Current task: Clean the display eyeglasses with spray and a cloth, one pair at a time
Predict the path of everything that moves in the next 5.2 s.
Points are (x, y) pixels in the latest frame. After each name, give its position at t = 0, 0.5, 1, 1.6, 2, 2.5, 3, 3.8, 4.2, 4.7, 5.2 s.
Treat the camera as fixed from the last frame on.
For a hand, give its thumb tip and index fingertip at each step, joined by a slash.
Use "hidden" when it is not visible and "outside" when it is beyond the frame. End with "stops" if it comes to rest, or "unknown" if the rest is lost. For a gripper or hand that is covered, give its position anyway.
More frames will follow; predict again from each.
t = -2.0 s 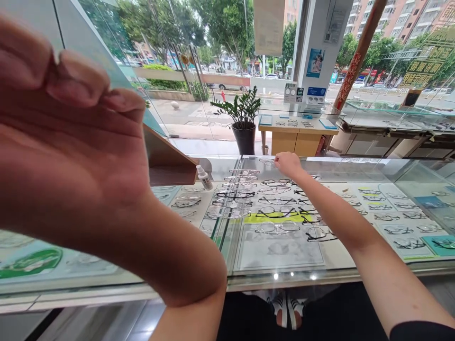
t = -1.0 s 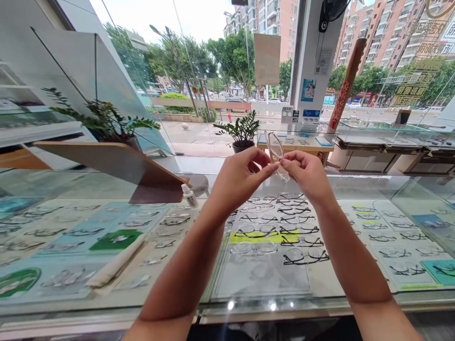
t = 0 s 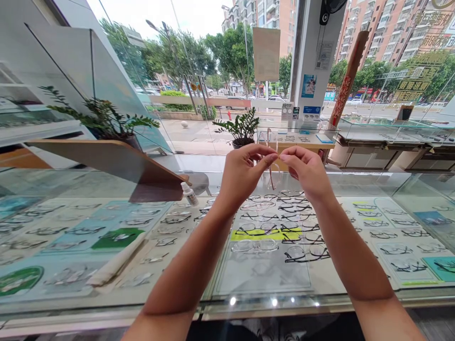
clear pink-framed eyeglasses: (274, 155) (273, 156) (274, 158) (275, 159) (278, 163) (276, 161) (275, 163) (278, 162) (278, 163) (285, 155) (278, 155)
left hand: (283, 154)/(277, 157) (280, 156)/(279, 156) (282, 156)/(281, 159) (287, 159)/(281, 160) (291, 164)/(282, 167) (281, 163)/(281, 164) (280, 167)/(282, 168) (279, 165)/(280, 166) (275, 158)/(278, 161) (276, 159)/(278, 160) (287, 162)/(279, 163)
right hand: (279, 155)/(281, 160) (280, 154)/(282, 158) (274, 160)/(283, 160) (273, 164)/(283, 165) (277, 168)/(287, 170) (285, 161)/(287, 164) (281, 163)/(285, 167) (288, 166)/(291, 175) (275, 163)/(280, 170) (281, 155)/(287, 162) (277, 159)/(278, 166)

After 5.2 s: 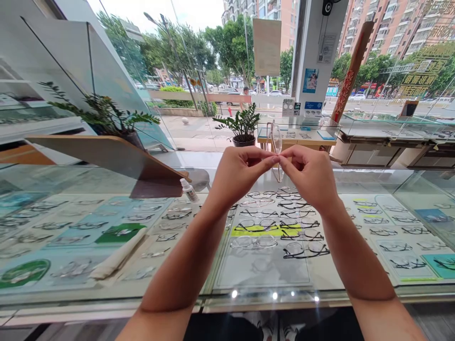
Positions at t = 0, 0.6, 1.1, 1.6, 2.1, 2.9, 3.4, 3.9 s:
clear pink-framed eyeglasses: (277, 152) (273, 155) (275, 153) (277, 167) (276, 170) (279, 154) (276, 147) (272, 148)
left hand: (285, 159)/(278, 159) (275, 158)/(272, 162) (259, 160)/(259, 161) (261, 161)/(264, 165) (266, 162)/(268, 169) (271, 155)/(268, 158) (277, 153)/(269, 156) (273, 155)/(265, 158)
right hand: (276, 156)/(277, 163) (274, 169)/(264, 166) (296, 156)/(301, 160) (294, 159)/(299, 164) (289, 174)/(295, 173) (273, 156)/(284, 167) (276, 151)/(288, 162) (309, 139)/(303, 134)

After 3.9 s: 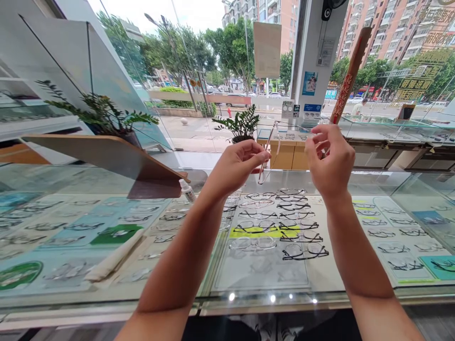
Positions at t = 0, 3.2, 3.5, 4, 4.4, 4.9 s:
clear pink-framed eyeglasses: (272, 150) (271, 137) (283, 139) (299, 144) (311, 164) (312, 174)
left hand: (273, 157)/(265, 159) (273, 146)/(263, 152) (282, 154)/(278, 162) (200, 145)/(204, 154) (169, 168)/(172, 183) (175, 169)/(180, 179)
right hand: (309, 141)/(303, 136) (310, 169)/(302, 151) (262, 172)/(263, 159) (293, 152)/(290, 151) (306, 169)/(305, 171) (306, 174)/(305, 176)

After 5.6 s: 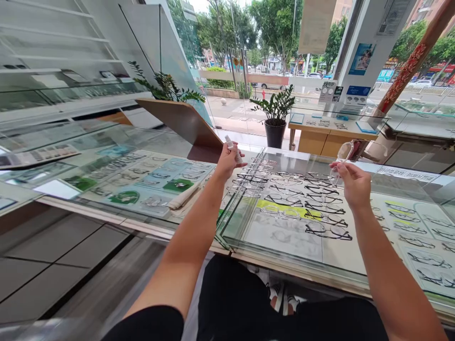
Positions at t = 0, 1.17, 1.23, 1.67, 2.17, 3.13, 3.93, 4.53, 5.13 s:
clear pink-framed eyeglasses: (342, 162) (308, 173) (304, 177) (321, 170) (320, 170) (325, 166) (331, 163) (319, 173) (312, 175)
small white spray bottle: (234, 151) (286, 183) (290, 188) (242, 148) (224, 155) stops
beige cleaning cloth: (183, 197) (183, 197) (183, 197) (183, 197) (183, 197) (177, 182) (301, 180) (299, 197) (301, 200)
left hand: (240, 140)/(237, 146) (295, 183)/(288, 190) (299, 189)/(290, 192) (249, 149)/(247, 151) (230, 158)/(227, 155) (186, 172)/(176, 175) (300, 169)/(297, 168) (306, 182)/(301, 185) (312, 196)/(309, 201)
right hand: (336, 162)/(332, 164) (307, 175)/(298, 180) (304, 177)/(296, 183) (320, 169)/(310, 174) (320, 169)/(313, 172) (323, 165)/(317, 170) (334, 165)/(321, 169) (321, 173)/(306, 176) (315, 177)/(300, 180)

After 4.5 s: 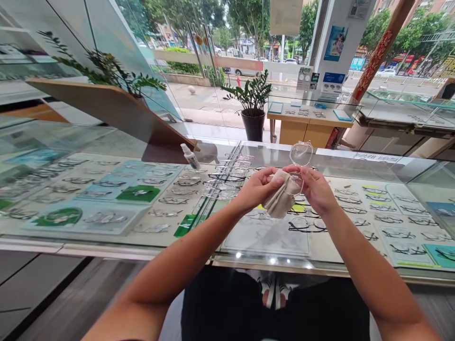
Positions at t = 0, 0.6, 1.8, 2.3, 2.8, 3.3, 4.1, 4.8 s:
clear pink-framed eyeglasses: (299, 167) (292, 170) (292, 172) (289, 168) (275, 166) (283, 168) stops
beige cleaning cloth: (280, 194) (282, 197) (279, 197) (282, 192) (273, 181) (275, 181) stops
left hand: (286, 178)/(281, 181) (293, 192)/(291, 197) (295, 194)/(293, 194) (294, 186)/(289, 190) (292, 182)/(284, 186) (287, 182)/(280, 186) (287, 183)/(277, 189) (290, 184)/(285, 187)
right hand: (301, 167)/(286, 171) (295, 172)/(280, 175) (297, 173)/(277, 174) (296, 175)/(284, 185) (284, 187)/(289, 188) (289, 188)/(287, 189) (287, 189)/(289, 189) (283, 187)/(292, 191)

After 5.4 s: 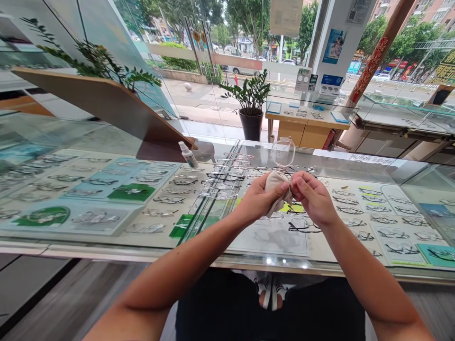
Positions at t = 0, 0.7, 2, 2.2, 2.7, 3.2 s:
right hand: (297, 176)/(294, 186) (288, 186)/(290, 188) (285, 187)/(291, 190) (286, 188)/(292, 192) (294, 180)/(293, 187) (291, 183)/(292, 187)

